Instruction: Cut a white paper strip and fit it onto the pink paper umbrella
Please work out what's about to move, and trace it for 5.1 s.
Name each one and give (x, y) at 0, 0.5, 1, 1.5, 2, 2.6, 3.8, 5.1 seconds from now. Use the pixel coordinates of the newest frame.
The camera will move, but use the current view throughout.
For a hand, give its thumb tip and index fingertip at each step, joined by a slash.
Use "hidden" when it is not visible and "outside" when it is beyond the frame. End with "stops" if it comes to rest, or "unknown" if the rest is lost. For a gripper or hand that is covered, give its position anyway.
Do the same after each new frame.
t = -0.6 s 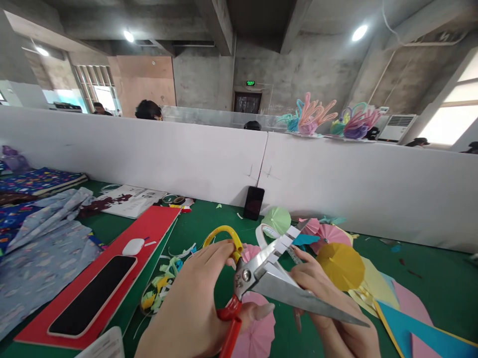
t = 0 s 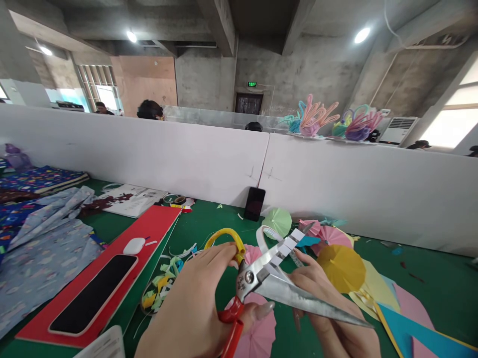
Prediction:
scissors with red and yellow handles: (248, 278) (247, 275) (248, 273) (249, 272) (244, 270) (229, 273) (235, 278) hidden
thin white tape roll: (273, 245) (274, 246) (277, 253) (278, 253) (286, 252) (327, 252) (310, 250) (302, 250)
left hand: (241, 300)/(240, 248) (246, 295)/(245, 260) (243, 294)/(239, 273) (244, 290)/(234, 285) (241, 285)/(236, 276) (230, 280)/(222, 273) (232, 289)/(211, 294) unknown
right hand: (301, 299)/(281, 296) (302, 307)/(296, 324) (302, 289)/(295, 314) (302, 290)/(281, 288) (300, 287)/(284, 276) (342, 282)/(321, 263) (324, 281)/(307, 254) (315, 283)/(299, 258)

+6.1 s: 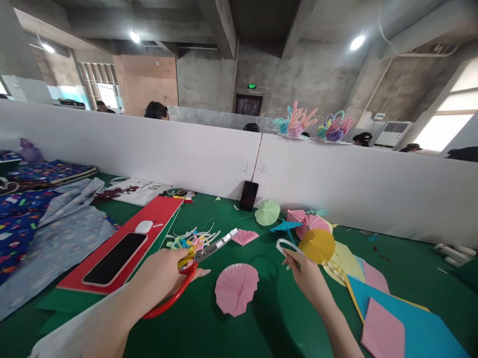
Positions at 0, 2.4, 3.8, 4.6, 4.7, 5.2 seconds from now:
scissors with red and yellow handles: (196, 258) (185, 305) stops
thin white tape roll: (289, 250) (296, 273) stops
pleated pink paper umbrella canopy: (237, 288) (243, 277) (247, 263) (218, 272) (220, 273) (224, 280)
small white strip pieces: hidden hidden (239, 228) (226, 238) (227, 239) (230, 243)
right hand: (286, 256)/(281, 252) (256, 274)/(255, 268) (262, 244)/(263, 224) (224, 244)/(224, 257) (225, 244)/(224, 257) (226, 249)/(225, 260)

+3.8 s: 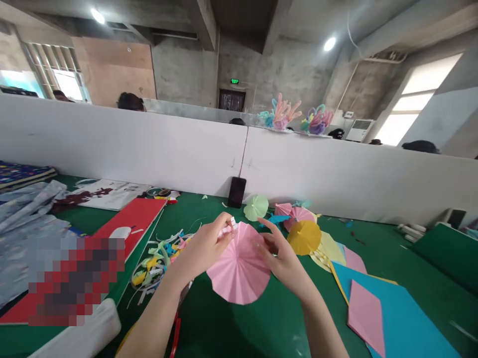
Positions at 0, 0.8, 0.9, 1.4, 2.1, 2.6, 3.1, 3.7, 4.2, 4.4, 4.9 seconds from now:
pleated pink paper umbrella canopy: (239, 264) (188, 245) (192, 247) (203, 258) (211, 260) (211, 262) (215, 260) (222, 241) (221, 250) (221, 248) (216, 247)
small white strip pieces: (229, 227) (215, 239) (216, 241) (219, 244) (221, 243) (221, 243) (224, 231) (228, 214) (227, 204) (219, 223) (227, 236)
left hand: (232, 231)/(231, 231) (216, 230)/(215, 243) (216, 230)/(216, 243) (217, 237)/(218, 248) (213, 239)/(217, 246) (209, 241)/(215, 248) (214, 236)/(220, 242) (227, 224)/(229, 220) (225, 226)/(229, 209) (210, 217)/(222, 227) (225, 227)/(226, 245)
right hand: (254, 242)/(253, 221) (214, 247)/(214, 261) (214, 246)/(214, 261) (216, 252)/(215, 263) (218, 248)/(215, 261) (218, 248)/(216, 262) unknown

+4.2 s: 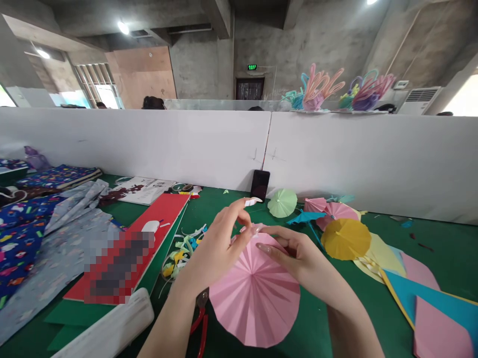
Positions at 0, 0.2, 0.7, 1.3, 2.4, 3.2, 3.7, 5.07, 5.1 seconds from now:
pleated pink paper umbrella canopy: (254, 283) (253, 281) (246, 285) (247, 283) (257, 261) (258, 258) (248, 266) (252, 279) (252, 279)
small white strip pieces: (252, 202) (244, 225) (253, 239) hidden hidden hidden (230, 196) hidden hidden
left hand: (251, 227)/(254, 207) (233, 218)/(248, 229) (251, 230)/(253, 250) (254, 231)/(254, 249) (253, 218)/(257, 231) (254, 223)/(251, 253) (241, 218)/(236, 199) (257, 231)/(254, 257) (257, 231)/(255, 256)
right hand: (261, 244)/(257, 238) (258, 242)/(261, 257) (257, 251)/(261, 268) (257, 249)/(254, 264) (260, 236)/(249, 226) (260, 238)/(249, 229) (264, 238)/(251, 224) (261, 247)/(245, 244) (261, 247)/(245, 244)

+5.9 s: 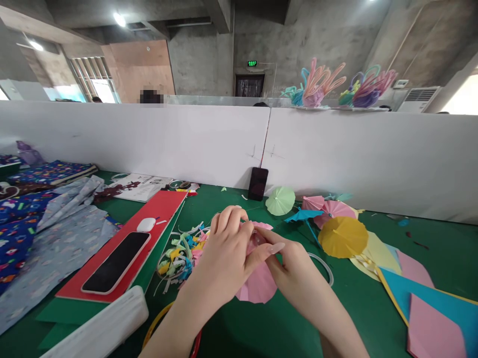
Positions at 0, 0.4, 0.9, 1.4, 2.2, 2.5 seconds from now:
pleated pink paper umbrella canopy: (255, 276) (257, 272) (260, 263) (264, 262) (249, 280) (245, 282)
left hand: (271, 240)/(257, 239) (277, 242)/(257, 238) (277, 235)/(262, 235) (253, 229)/(263, 243) (250, 233)/(246, 244) (247, 232)/(247, 248)
right hand: (261, 245)/(241, 233) (263, 245)/(247, 228) (267, 238)/(254, 221) (265, 236)/(253, 225) (264, 251)/(251, 213) (259, 252)/(246, 233)

